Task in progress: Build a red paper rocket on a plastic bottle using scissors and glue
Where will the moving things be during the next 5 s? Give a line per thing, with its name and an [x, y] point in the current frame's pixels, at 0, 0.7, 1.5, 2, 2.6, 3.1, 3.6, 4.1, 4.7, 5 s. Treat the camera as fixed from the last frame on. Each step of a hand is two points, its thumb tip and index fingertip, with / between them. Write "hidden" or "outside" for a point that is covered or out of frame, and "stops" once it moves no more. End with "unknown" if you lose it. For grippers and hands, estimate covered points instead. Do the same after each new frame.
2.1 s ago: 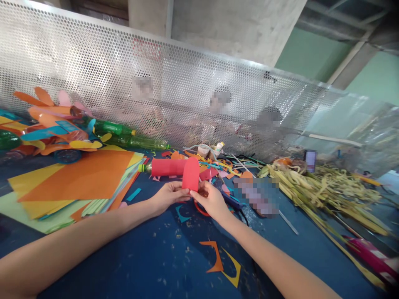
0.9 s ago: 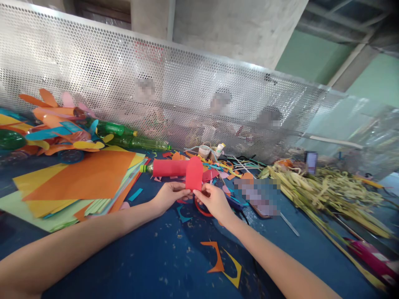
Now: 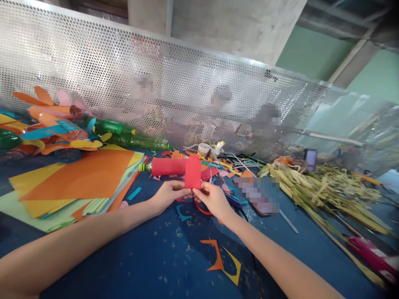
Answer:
red rounded paper wing cutout: [193, 173] [190, 170] [186, 174] [182, 182] [181, 182] [200, 187] [196, 195] [186, 189] [180, 174] [175, 164]
red-handled scissors: [203, 205] [203, 205] [203, 205] [203, 205] [203, 205] [203, 205] [203, 205] [203, 196] [208, 178] [209, 173]
left hand: [192, 191]/[193, 190] [191, 187]/[193, 185] [190, 188]/[189, 187] [192, 194]/[191, 181] [190, 186]/[190, 180] [182, 176]/[189, 174] [193, 198]/[194, 186] [189, 187]/[191, 177] [185, 176]/[185, 158] [178, 165]/[179, 145]
right hand: [194, 189]/[195, 193] [196, 185]/[196, 190] [201, 185]/[203, 184] [196, 187]/[195, 183] [193, 193]/[194, 174] [201, 181]/[200, 181] [199, 183]/[199, 183] [203, 185]/[207, 188] [205, 183]/[210, 172] [204, 177]/[200, 180]

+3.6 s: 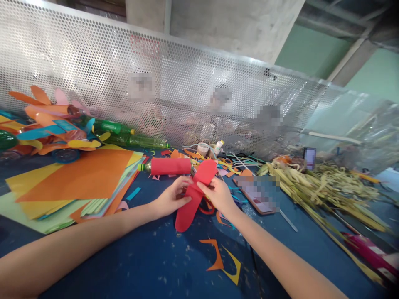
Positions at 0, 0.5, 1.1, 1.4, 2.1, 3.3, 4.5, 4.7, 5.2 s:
red rounded paper wing cutout: [195, 194] [186, 189] [180, 173] [175, 164] [172, 168] [173, 176] [170, 179] [169, 179] [167, 180]
red-handled scissors: [206, 206] [202, 196] [208, 178] [209, 172] [203, 185] [202, 190] [200, 191] stops
left hand: [193, 197]/[193, 185] [188, 187]/[190, 177] [184, 176]/[184, 158] [177, 164]/[178, 144] [173, 170]/[182, 148] [175, 176]/[184, 157] [174, 180]/[185, 157] [173, 180]/[185, 157] [170, 180]/[183, 158]
right hand: [199, 183]/[198, 183] [202, 184]/[206, 188] [204, 182]/[210, 171] [203, 177]/[199, 179] [200, 188]/[199, 201] [196, 197]/[199, 205] [193, 200]/[205, 206] [193, 200]/[207, 204] [191, 198]/[206, 203]

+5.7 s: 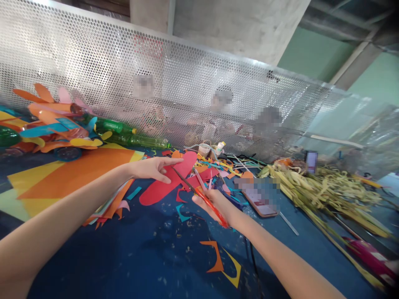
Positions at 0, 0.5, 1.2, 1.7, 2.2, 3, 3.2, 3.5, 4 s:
red rounded paper wing cutout: [165, 183] [158, 189] [160, 199] [156, 202] [162, 209] stops
red rounded paper half piece: hidden [183, 166] [191, 180] [197, 195] [200, 197] [190, 197] [190, 201] [187, 211] [190, 207]
red-handled scissors: [199, 193] [211, 183] [201, 178] stops
left hand: [171, 182]/[184, 160] [170, 182]/[182, 161] [175, 191]/[191, 177] [168, 201]/[186, 180] [169, 159]/[169, 158] [159, 181]/[162, 161] [157, 175]/[160, 152] [170, 166]/[171, 154] [187, 192]/[191, 183]
right hand: [191, 198]/[204, 205] [206, 185]/[212, 199] [209, 184]/[204, 176] [204, 192]/[204, 182] [202, 193]/[200, 193] [195, 192]/[194, 184] [194, 194]/[190, 189] [189, 204]/[183, 202] [190, 200]/[188, 201]

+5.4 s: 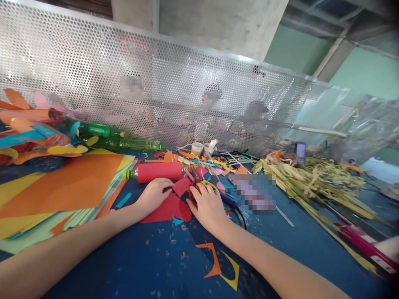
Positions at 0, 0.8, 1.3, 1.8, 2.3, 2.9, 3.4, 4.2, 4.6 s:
red rectangular paper strip: [181, 186] [179, 184] [172, 193] [181, 194] [168, 206] [174, 200] [176, 203] [179, 202] [183, 194]
left hand: [171, 187]/[176, 186] [163, 180]/[167, 187] [159, 171]/[165, 182] [167, 177]/[169, 189] [163, 193]/[170, 188] [174, 201]/[179, 199] [174, 202]/[165, 213] [177, 207]/[175, 212] [177, 205]/[179, 209]
right hand: [190, 198]/[191, 190] [191, 197]/[197, 189] [184, 200]/[184, 187] [192, 209]/[182, 202] [176, 215]/[174, 211] [178, 199]/[183, 210] [187, 192]/[186, 195] [191, 190]/[190, 193] [197, 183]/[195, 187]

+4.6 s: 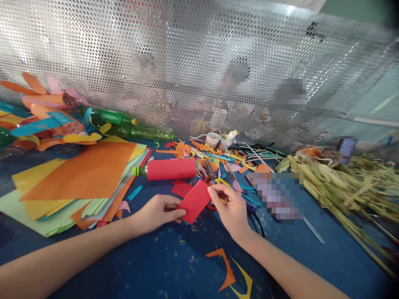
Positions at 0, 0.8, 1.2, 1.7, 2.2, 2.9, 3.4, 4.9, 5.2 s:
red rectangular paper strip: [195, 201] [194, 201] [193, 202] [192, 203] [192, 203] [194, 194] [192, 204] [191, 199] [192, 211]
left hand: [187, 213]/[189, 215] [187, 216]/[188, 218] [188, 223]/[187, 218] [189, 229]/[189, 214] [189, 227]/[191, 213] [179, 196]/[174, 202] [186, 213]/[187, 206] [180, 204]/[186, 205] [185, 215]/[187, 209]
right hand: [211, 190]/[209, 194] [211, 189]/[209, 193] [211, 190]/[209, 194] [210, 190]/[208, 195] [209, 191]/[208, 196] [213, 186]/[212, 188] [208, 192]/[206, 196] [197, 221]/[186, 220] [208, 202]/[208, 203]

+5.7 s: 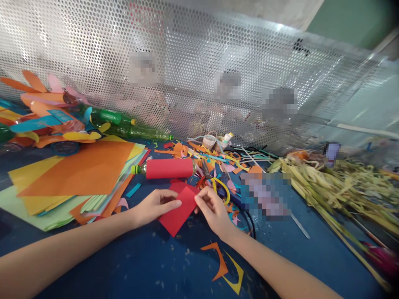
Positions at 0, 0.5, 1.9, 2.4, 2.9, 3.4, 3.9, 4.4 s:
red rectangular paper strip: [180, 210] [170, 207] [184, 206] [184, 202] [184, 202] [189, 198] [177, 217] [173, 212]
left hand: [182, 202]/[184, 206] [175, 188]/[175, 196] [180, 198]/[183, 202] [178, 195]/[178, 200] [177, 190]/[175, 199] [172, 186]/[177, 175] [180, 211]/[190, 206] [180, 208]/[187, 188]
right hand: [196, 198]/[199, 205] [207, 190]/[212, 188] [200, 191]/[200, 195] [189, 213]/[184, 204] [192, 208]/[193, 210] [210, 183]/[209, 184] [198, 190]/[198, 191] [207, 191]/[212, 188]

